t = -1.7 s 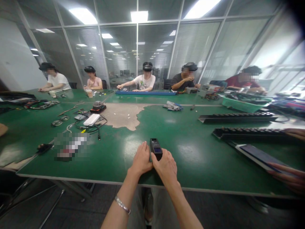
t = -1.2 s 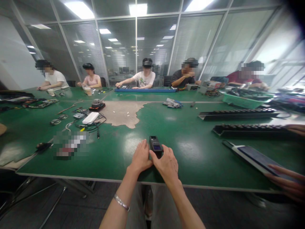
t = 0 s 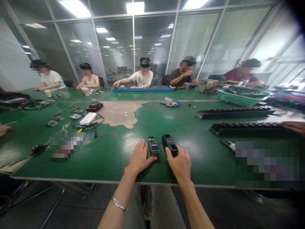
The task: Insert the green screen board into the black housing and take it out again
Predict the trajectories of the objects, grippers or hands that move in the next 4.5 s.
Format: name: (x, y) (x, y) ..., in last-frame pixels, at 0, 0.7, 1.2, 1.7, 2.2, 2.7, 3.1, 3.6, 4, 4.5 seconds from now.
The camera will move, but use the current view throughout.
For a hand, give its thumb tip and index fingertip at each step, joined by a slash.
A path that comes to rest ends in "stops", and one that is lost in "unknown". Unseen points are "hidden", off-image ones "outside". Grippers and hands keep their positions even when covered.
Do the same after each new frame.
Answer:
black rectangular housing: (170, 144) (170, 146) (170, 146) (169, 143) (157, 139) (153, 143) stops
left hand: (157, 158)/(149, 144) (157, 157)/(150, 145) (157, 156)/(150, 144) (156, 156)/(150, 144) (155, 156)/(149, 144) (152, 157)/(149, 144) (150, 157)/(149, 143) (148, 157)/(149, 144) (149, 155)/(149, 145) (150, 154)/(150, 144)
right hand: (168, 148)/(174, 146) (168, 150)/(174, 147) (166, 150)/(176, 146) (168, 147)/(173, 145) (155, 141)/(159, 140) (151, 145)/(156, 144) (152, 149)/(157, 146) (150, 150)/(159, 145) (151, 149)/(156, 148) (151, 147)/(156, 146)

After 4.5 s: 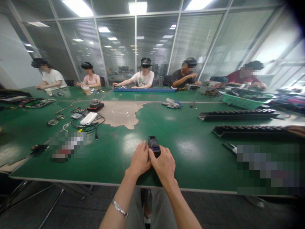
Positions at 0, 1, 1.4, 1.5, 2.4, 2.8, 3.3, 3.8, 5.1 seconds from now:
black rectangular housing: (154, 146) (168, 147) (168, 147) (168, 147) (169, 148) (161, 141) (154, 141) (153, 146) (153, 146)
right hand: (152, 150)/(157, 149) (166, 150)/(173, 148) (164, 151)/(174, 148) (164, 152)/(174, 148) (167, 151)/(172, 150) (159, 144)/(163, 143) (152, 144)/(157, 145) (150, 149)/(156, 149) (150, 148)/(157, 147)

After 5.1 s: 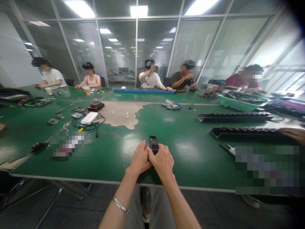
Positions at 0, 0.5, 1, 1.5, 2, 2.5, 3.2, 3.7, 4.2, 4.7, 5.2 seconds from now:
black rectangular housing: (154, 145) (154, 145) (156, 140) (170, 145) (170, 147) (170, 147) (168, 143) (156, 140) (153, 145) stops
left hand: (151, 160)/(151, 147) (151, 159)/(150, 147) (155, 159)/(152, 144) (158, 159)/(151, 145) (158, 156)/(152, 146) (155, 154)/(152, 146) (156, 159)/(152, 147) (154, 159)/(151, 144) (151, 158)/(151, 148) stops
right hand: (150, 148)/(158, 147) (151, 147)/(158, 149) (156, 143)/(161, 143) (170, 147)/(175, 148) (167, 151)/(176, 150) (169, 152)/(176, 150) (168, 144)/(173, 144) (154, 142)/(160, 142) (151, 146)/(157, 146) stops

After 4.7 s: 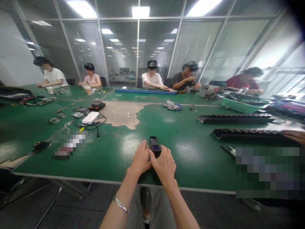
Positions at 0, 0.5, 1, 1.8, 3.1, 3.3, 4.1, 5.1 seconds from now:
black rectangular housing: (155, 146) (154, 146) (157, 140) (171, 147) (163, 141) (158, 140) (154, 144) (155, 146)
left hand: (151, 156)/(151, 149) (151, 157)/(152, 148) (156, 158)/(152, 145) (157, 157)/(153, 145) (155, 157)/(153, 146) stops
right hand: (152, 150)/(161, 147) (151, 148)/(159, 146) (157, 142)/(162, 141) (170, 150)/(178, 149) (163, 142)/(168, 142) (158, 141)/(162, 141) (153, 147)/(158, 145) (152, 150)/(160, 147)

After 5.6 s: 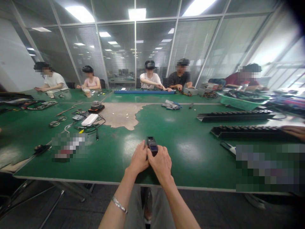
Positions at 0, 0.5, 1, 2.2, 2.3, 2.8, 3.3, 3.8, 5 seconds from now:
black rectangular housing: (152, 146) (156, 140) (167, 145) (167, 147) (167, 146) (157, 141) (154, 142) (152, 141) (152, 147)
right hand: (151, 149)/(156, 148) (155, 143)/(160, 141) (167, 148)/(172, 146) (166, 150)/(172, 149) (166, 149)/(171, 148) (156, 143)/(160, 144) (153, 144)/(158, 144) (151, 144)/(156, 145) (150, 151)/(157, 146)

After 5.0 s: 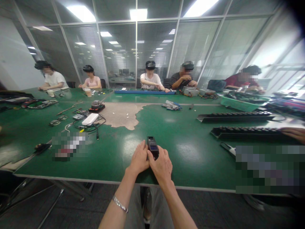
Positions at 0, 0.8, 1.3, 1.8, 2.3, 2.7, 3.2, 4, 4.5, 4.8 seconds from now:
black rectangular housing: (152, 147) (153, 146) (157, 140) (170, 144) (170, 147) (170, 147) (169, 147) (154, 142) (152, 145) (152, 147)
right hand: (151, 151)/(157, 146) (151, 148)/(156, 150) (156, 142)/(160, 143) (168, 148)/(173, 147) (168, 150)/(174, 148) (167, 150)/(175, 148) (168, 150)/(173, 149) (152, 145)/(158, 144) (150, 148)/(156, 147) (150, 150)/(157, 149)

